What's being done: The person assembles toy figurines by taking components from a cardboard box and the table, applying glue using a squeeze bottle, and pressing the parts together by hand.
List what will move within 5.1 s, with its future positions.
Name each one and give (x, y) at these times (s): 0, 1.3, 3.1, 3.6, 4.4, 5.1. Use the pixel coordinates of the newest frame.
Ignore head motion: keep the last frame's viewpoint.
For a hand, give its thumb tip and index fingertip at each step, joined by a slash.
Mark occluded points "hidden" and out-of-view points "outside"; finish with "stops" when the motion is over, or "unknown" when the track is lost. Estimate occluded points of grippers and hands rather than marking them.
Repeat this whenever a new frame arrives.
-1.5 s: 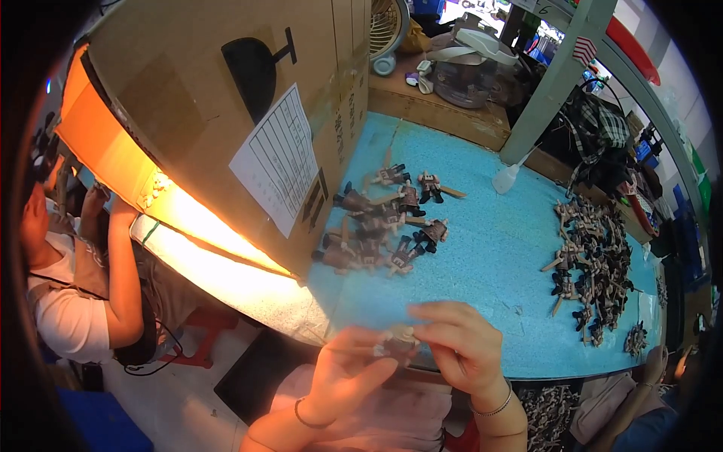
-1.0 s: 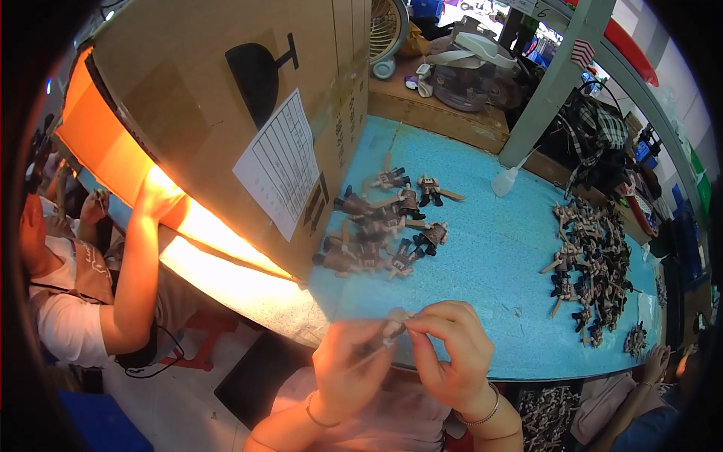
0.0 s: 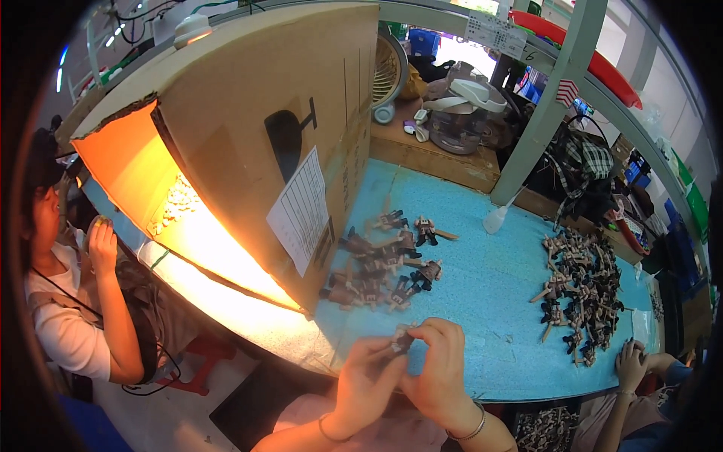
translucent glue squeeze bottle: (495, 220) (495, 220) (495, 220) (495, 220) (483, 266) (419, 329)
brown toy figurine with sword: (400, 342) (397, 364) (394, 380) (531, 317) stops
brown toy figurine with sword: hidden hidden hidden hidden (372, 349) (373, 330)
left hand: (408, 366)/(394, 342) (401, 396)/(364, 342) (394, 402)/(354, 395) (347, 315)/(348, 289) (381, 357)/(360, 343) (368, 340)/(354, 325)
right hand: (400, 359)/(416, 328) (392, 392)/(393, 337) (410, 402)/(409, 361) (519, 319)/(531, 304) (476, 274)/(483, 263) (419, 336)/(413, 321)

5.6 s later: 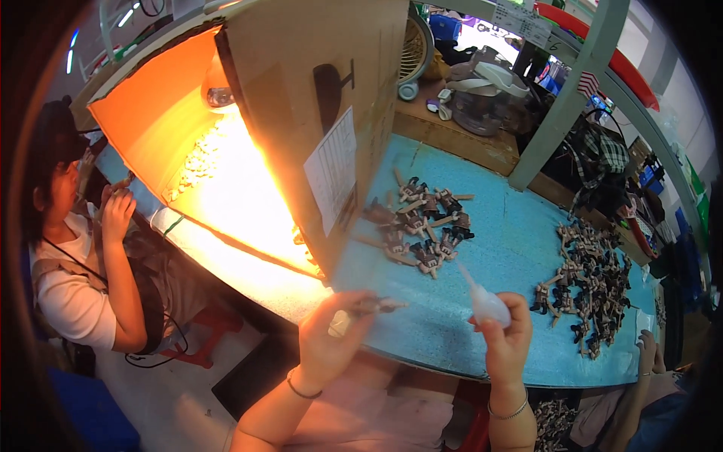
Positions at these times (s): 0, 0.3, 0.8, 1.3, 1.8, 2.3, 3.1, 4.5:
translucent glue squeeze bottle: (488, 306) (529, 358) (495, 405) (491, 406) (497, 413) (495, 411) (489, 401) (493, 407)
brown toy figurine with sword: (371, 306) (373, 331) (377, 340) (378, 341) (373, 341) (367, 338) stops
left hand: (370, 318)/(359, 299) (370, 335)/(349, 334) (364, 341)/(349, 347) (365, 342)/(349, 347) (362, 340)/(345, 342) (364, 346)/(343, 338) (369, 355)/(342, 334) (360, 359)/(341, 336)
right hand: (480, 318)/(488, 302) (529, 380)/(530, 346) (467, 434)/(506, 388) (460, 438)/(495, 392) (470, 436)/(491, 396) (475, 443)/(503, 395) (467, 440)/(495, 387) (484, 431)/(506, 385)

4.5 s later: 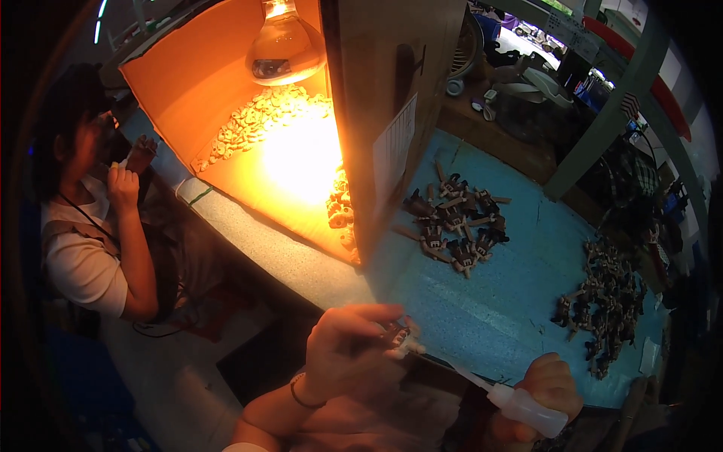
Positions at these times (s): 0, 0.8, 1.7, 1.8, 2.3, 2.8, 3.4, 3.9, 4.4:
translucent glue squeeze bottle: (531, 411) hidden hidden hidden hidden (545, 214) stops
brown toy figurine with sword: (400, 337) (328, 338) (267, 334) (272, 327) (308, 336) (418, 337) (440, 353) (430, 339) (425, 326)
small beige plastic toy part: hidden hidden hidden hidden (359, 324) (458, 322) (447, 345) (435, 330) (430, 315)
left hand: (390, 352)/(376, 327) (323, 355)/(320, 330) (271, 348)/(261, 326) (276, 344)/(264, 321) (312, 355)/(304, 328) (406, 364)/(410, 328) (423, 379)/(432, 345) (421, 353)/(414, 336) (424, 346)/(414, 327)
right hand: (507, 436)/(531, 392) (552, 212)/(568, 206) (334, 164)/(338, 168) (329, 159)/(330, 160) (369, 321)/(367, 309) (454, 331)/(466, 317) (452, 351)/(458, 341) (442, 353)/(449, 341) (434, 355)/(447, 322)

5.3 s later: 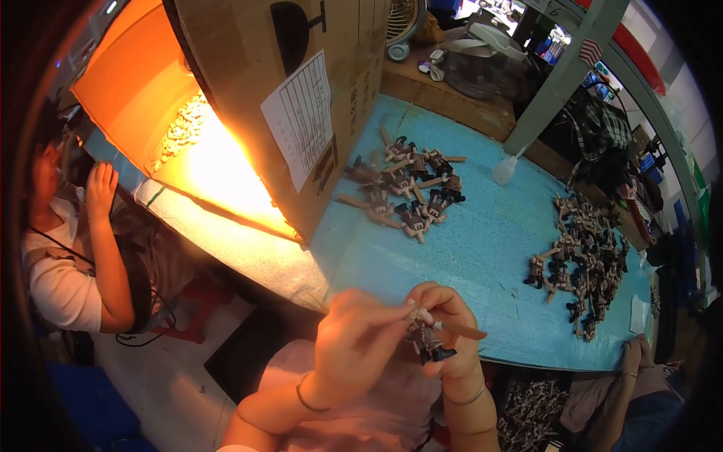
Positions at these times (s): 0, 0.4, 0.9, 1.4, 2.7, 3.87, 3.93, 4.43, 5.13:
translucent glue squeeze bottle: (504, 169) (504, 169) (504, 169) (504, 169) (504, 169) (471, 237) (441, 254) (480, 267) (486, 399)
brown toy figurine with sword: (426, 334) (417, 331) (408, 333) (414, 327) (421, 328) (537, 268) stops
brown toy figurine with sword: (377, 203) (377, 203) (377, 203) (377, 203) (377, 203) (375, 255) (360, 256) (327, 292) (340, 313)
left hand: (394, 328)/(404, 309) (419, 367)/(396, 304) (416, 368)/(399, 303) (424, 359)/(401, 300) (403, 349)/(411, 302) (371, 271)/(377, 244) (367, 274)/(367, 246) (332, 306)/(314, 283) (334, 318)/(312, 316)
right hand: (416, 381)/(425, 303) (404, 370)/(420, 301) (392, 356)/(409, 305) (388, 354)/(416, 301) (422, 355)/(431, 307) (476, 226)/(479, 218) (444, 256)/(447, 246) (471, 280)/(483, 262) (448, 437)/(491, 375)

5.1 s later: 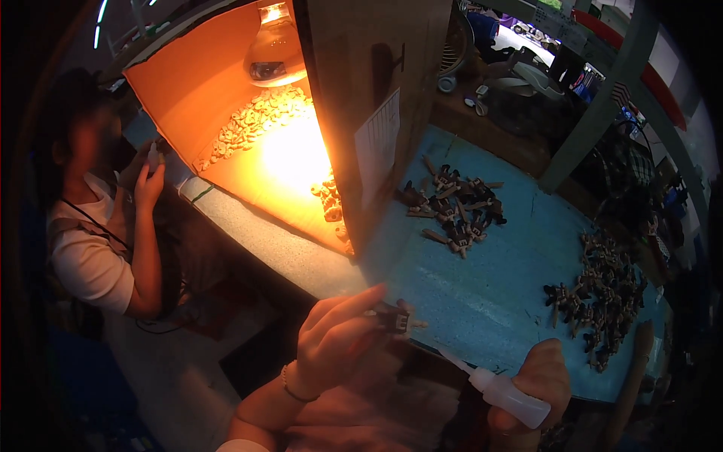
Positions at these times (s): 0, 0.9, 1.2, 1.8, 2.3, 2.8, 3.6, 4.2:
translucent glue squeeze bottle: (514, 400) (512, 405) (512, 404) (512, 402) (520, 393) (521, 397) (531, 375) (550, 218)
brown toy figurine with sword: (395, 320) (393, 318) (390, 320) (389, 321) (386, 324) (386, 327) (387, 323) (316, 322)
left hand: (382, 326)/(368, 321) (380, 325)/(367, 318) (375, 327)/(362, 316) (377, 336)/(362, 315) (375, 342)/(359, 316) (375, 341)/(358, 318) (374, 337)/(359, 315) (313, 339)/(314, 321)
right hand: (480, 432)/(519, 381) (484, 435)/(510, 388) (482, 436)/(512, 386) (482, 435)/(515, 382) (496, 431)/(525, 374) (496, 433)/(523, 376) (516, 408)/(533, 356) (540, 210)/(546, 209)

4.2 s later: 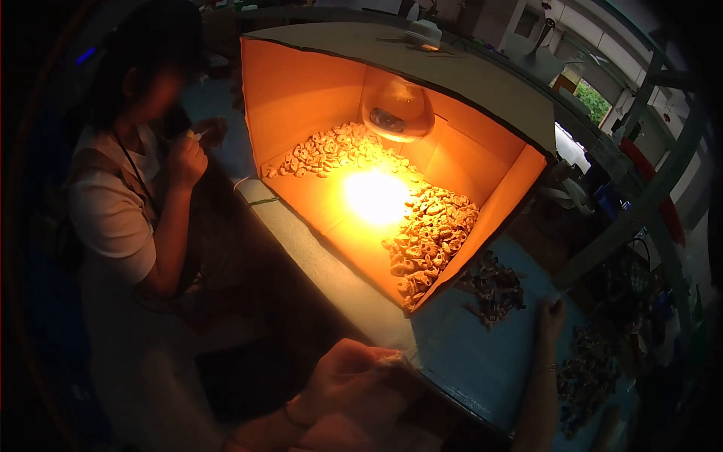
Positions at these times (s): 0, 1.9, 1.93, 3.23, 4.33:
brown toy figurine with sword: (390, 362) (466, 389) (467, 389) (452, 364) (533, 363)
small beige plastic toy part: hidden (475, 381) (475, 381) (457, 354) hidden
left hand: (375, 375)/(377, 359) (454, 390)/(464, 380) (455, 392)/(466, 381) (449, 380)/(442, 369) (521, 390)/(521, 335)
right hand: (546, 299)/(550, 299) (480, 385)/(491, 371) (479, 386)/(490, 373) (448, 385)/(470, 361) (514, 380)/(520, 342)

